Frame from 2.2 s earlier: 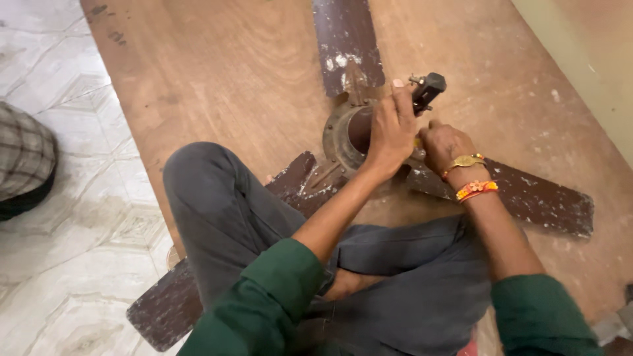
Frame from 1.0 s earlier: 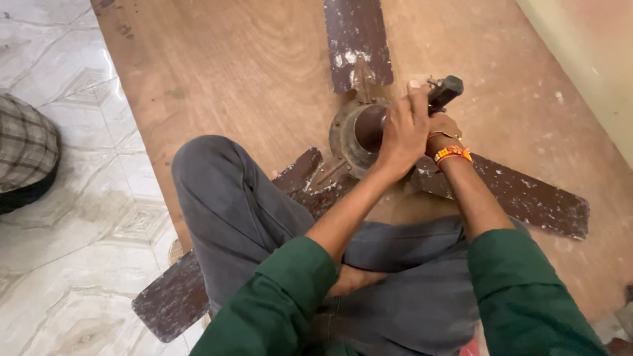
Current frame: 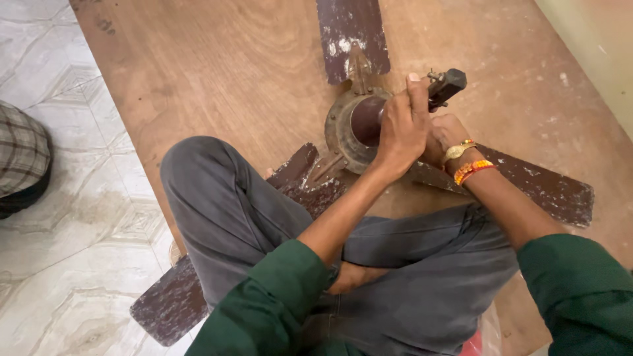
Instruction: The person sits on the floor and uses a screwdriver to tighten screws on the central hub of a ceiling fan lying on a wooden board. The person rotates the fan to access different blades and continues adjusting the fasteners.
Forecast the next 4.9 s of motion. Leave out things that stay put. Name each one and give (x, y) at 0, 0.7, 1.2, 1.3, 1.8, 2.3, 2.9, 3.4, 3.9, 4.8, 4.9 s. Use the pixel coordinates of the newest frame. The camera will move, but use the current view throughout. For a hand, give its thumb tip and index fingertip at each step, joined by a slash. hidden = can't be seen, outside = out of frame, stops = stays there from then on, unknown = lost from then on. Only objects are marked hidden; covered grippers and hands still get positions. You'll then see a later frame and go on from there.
yellow screwdriver: hidden hidden hidden (416, 149) (417, 159) (418, 161) hidden hidden (432, 173) (448, 194) (446, 192)
left hand: (416, 80)/(425, 85) (416, 81)/(423, 80) (414, 85)/(421, 85) (408, 82)/(419, 83) (415, 78)/(425, 81) (414, 76)/(427, 80) (416, 76)/(428, 85) (415, 79)/(424, 85) (416, 83)/(420, 82) (151, 326)/(116, 323) (154, 320)/(140, 315)
right hand: (414, 136)/(414, 133) (412, 112)/(424, 123) (412, 130)/(429, 137) (417, 142)/(429, 149) (421, 159)/(420, 151) (420, 158)/(420, 154) (411, 163)/(413, 159) (403, 138)/(404, 132) (423, 169)/(420, 177) (439, 177)/(434, 184) (437, 176)/(432, 184)

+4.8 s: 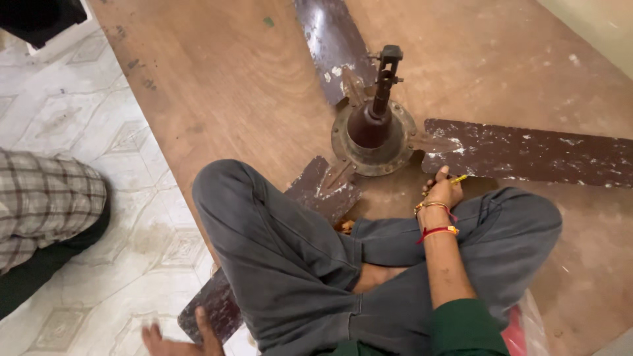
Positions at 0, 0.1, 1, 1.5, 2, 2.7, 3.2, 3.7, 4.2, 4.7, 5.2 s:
brown three-blade ceiling fan: (371, 132) (369, 132) (383, 103) (384, 101) (382, 98) stops
yellow screwdriver: (457, 180) (455, 179) (447, 167) (447, 167) (441, 174) hidden hidden (395, 176) (362, 172) (370, 165) (374, 167)
left hand: (193, 309)/(166, 305) (197, 314)/(187, 312) (171, 191)/(173, 193) (177, 187)/(180, 196) (168, 180)/(160, 193) (298, 168)/(300, 209) (341, 150)/(337, 184) (357, 162)/(352, 167) (353, 165)/(352, 150) (348, 162)/(346, 153) (356, 170)/(349, 155)
right hand: (446, 165)/(442, 173) (443, 165)/(440, 173) (429, 156)/(431, 162) (431, 154)/(434, 160) (441, 155)/(432, 159) (407, 156)/(400, 195) (405, 150)/(396, 192) (377, 183)/(385, 175) (368, 177)/(369, 168) (394, 167)/(391, 157) (393, 161)/(391, 151)

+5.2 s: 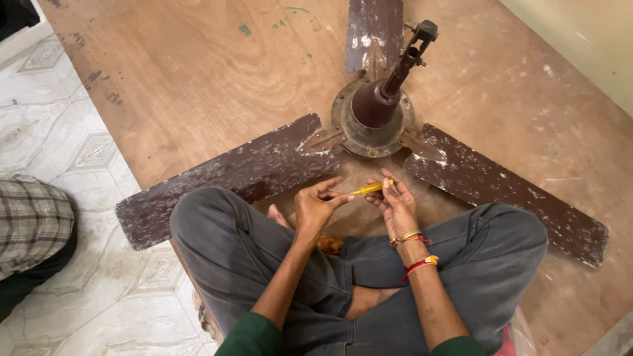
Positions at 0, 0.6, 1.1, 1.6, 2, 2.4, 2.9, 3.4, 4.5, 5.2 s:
yellow screwdriver: (367, 189) (406, 179) (363, 213) (367, 187) (390, 173) (394, 171) (402, 169) (405, 177) (365, 194) (382, 204)
left hand: (350, 196)/(340, 179) (332, 180)/(322, 164) (322, 191)/(323, 172) (281, 169)/(342, 160) (361, 202)/(378, 190) (385, 220)/(398, 208) (393, 225)/(400, 227) (393, 229)/(370, 193) (369, 195)/(363, 167) (381, 204)/(363, 165)
right hand: (386, 182)/(382, 171) (419, 178)/(424, 164) (363, 196)/(375, 164) (358, 190)/(366, 172) (372, 167)/(383, 162) (422, 147)/(412, 156) (371, 180)/(390, 166) (402, 179)/(406, 176) (378, 185)/(371, 160) (387, 205)/(385, 181)

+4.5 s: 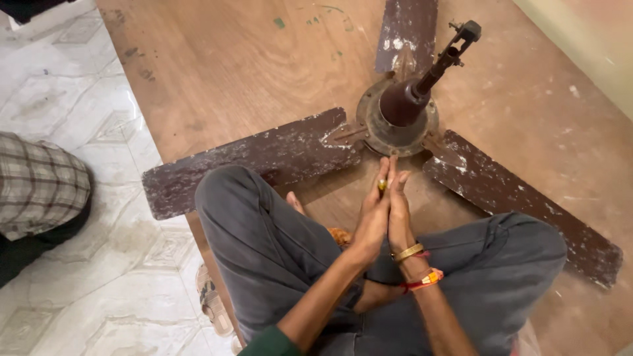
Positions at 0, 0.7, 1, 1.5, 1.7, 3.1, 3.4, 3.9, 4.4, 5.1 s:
brown three-blade ceiling fan: (398, 112) (398, 112) (392, 121) (388, 117) (388, 118) stops
yellow screwdriver: (382, 185) (395, 199) (470, 172) (440, 145) (437, 145) (431, 145) (429, 145) (427, 148) (422, 146) hidden
left hand: (388, 184)/(383, 159) (396, 197)/(381, 159) (320, 197)/(311, 141) (315, 185)/(293, 133) (314, 186)/(296, 135) (293, 172)/(302, 137) (294, 172)/(302, 137) (294, 175)/(303, 139) (295, 157)/(291, 119) (285, 169)/(287, 127)
right hand: (398, 176)/(391, 154) (400, 200)/(401, 177) (483, 167)/(501, 162) (448, 140)/(464, 143) (445, 139)/(461, 142) (433, 138)/(446, 141) (433, 139)/(445, 139) (433, 148)/(432, 141) (416, 148)/(437, 143) (421, 149)/(435, 145)

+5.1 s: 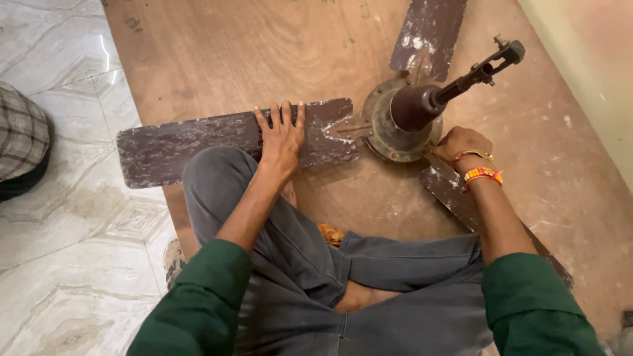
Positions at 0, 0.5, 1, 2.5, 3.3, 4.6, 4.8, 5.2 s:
left hand: (288, 147)/(299, 102) (290, 159)/(300, 101) (292, 164)/(300, 102) (292, 148)/(302, 102) stops
right hand: (430, 150)/(445, 148) (425, 149)/(444, 146) (427, 153)/(436, 152) (404, 126)/(413, 111) (394, 121)/(397, 106) (390, 121)/(398, 100) (391, 124)/(398, 101) (393, 119)/(402, 97)

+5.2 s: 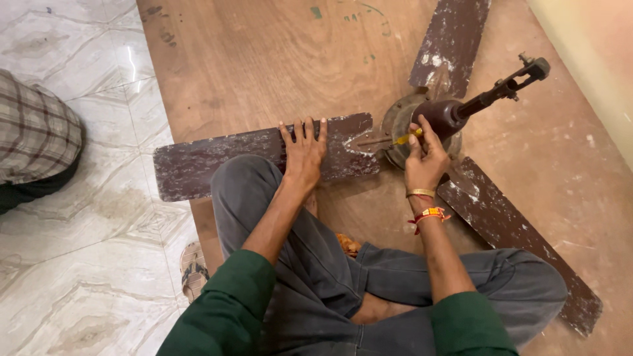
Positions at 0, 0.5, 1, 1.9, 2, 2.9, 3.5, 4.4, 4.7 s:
yellow screwdriver: (405, 138) (406, 140) (405, 139) (403, 139) (403, 137) (410, 133) (401, 127) (393, 127) (401, 128)
left hand: (311, 160)/(322, 118) (312, 164)/(321, 121) (311, 168)/(319, 124) (314, 168)/(320, 124) (314, 166)/(320, 122) (316, 171)/(320, 123) stops
right hand: (412, 136)/(421, 114) (412, 135)/(420, 115) (410, 134)/(416, 114) (408, 136)/(414, 113) (401, 135)/(408, 118) (417, 130)/(431, 113) (405, 117)/(418, 118) (400, 119)/(402, 106) (407, 121)/(410, 111)

